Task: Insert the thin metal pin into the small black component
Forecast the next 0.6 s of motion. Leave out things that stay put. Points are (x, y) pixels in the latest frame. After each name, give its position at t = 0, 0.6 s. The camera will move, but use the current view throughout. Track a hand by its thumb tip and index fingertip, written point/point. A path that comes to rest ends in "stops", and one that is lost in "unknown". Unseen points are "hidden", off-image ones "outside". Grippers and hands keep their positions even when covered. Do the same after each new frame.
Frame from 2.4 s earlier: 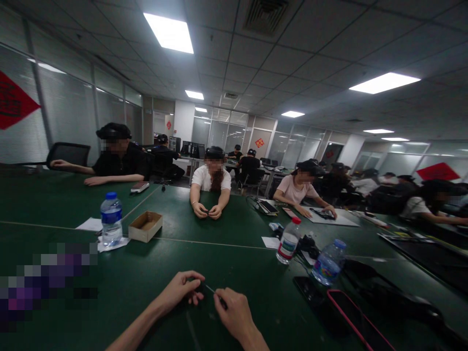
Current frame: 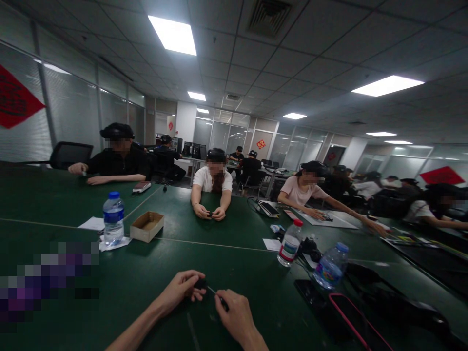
left hand: (198, 274)/(204, 276) (199, 284)/(204, 279)

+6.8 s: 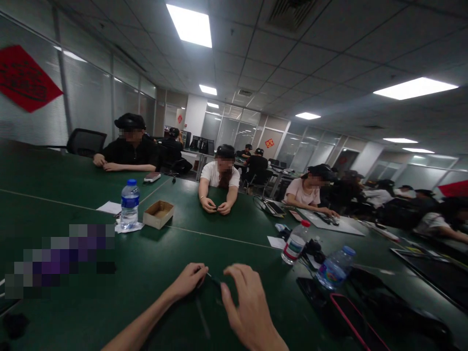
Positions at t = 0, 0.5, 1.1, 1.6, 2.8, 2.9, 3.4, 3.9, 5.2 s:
left hand: (209, 267)/(202, 281) (202, 265)/(206, 261) (208, 268)/(210, 260) (205, 260)/(208, 258) (207, 267)/(210, 264) (208, 266)/(211, 265) (209, 264)/(211, 269) (210, 267)/(210, 276) (209, 266)/(210, 275)
right hand: (223, 286)/(225, 268) (223, 284)/(221, 272) (226, 284)/(222, 274) (225, 285)/(222, 274) (225, 287)/(220, 277) (224, 287)/(221, 276) (224, 288)/(221, 278) (224, 293)/(219, 281) (223, 288)/(219, 285)

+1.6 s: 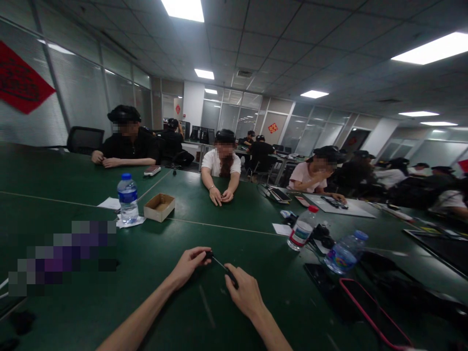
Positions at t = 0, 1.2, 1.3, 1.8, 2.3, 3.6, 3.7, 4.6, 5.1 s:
small black component: (208, 255) (209, 259) (209, 260) (209, 260) (208, 266) (208, 263) (207, 264) (205, 265) (204, 266)
left hand: (206, 251)/(210, 248) (209, 258)/(213, 255) (210, 257)/(214, 256) (211, 255)/(214, 260) (212, 258)/(213, 266) (211, 257)/(214, 265) (210, 258)/(213, 265) stops
right hand: (229, 275)/(225, 264) (228, 277)/(224, 267) (228, 277)/(224, 266) (228, 278)/(224, 268) (228, 283)/(222, 271) (227, 278)/(223, 275) (226, 277)/(222, 272) stops

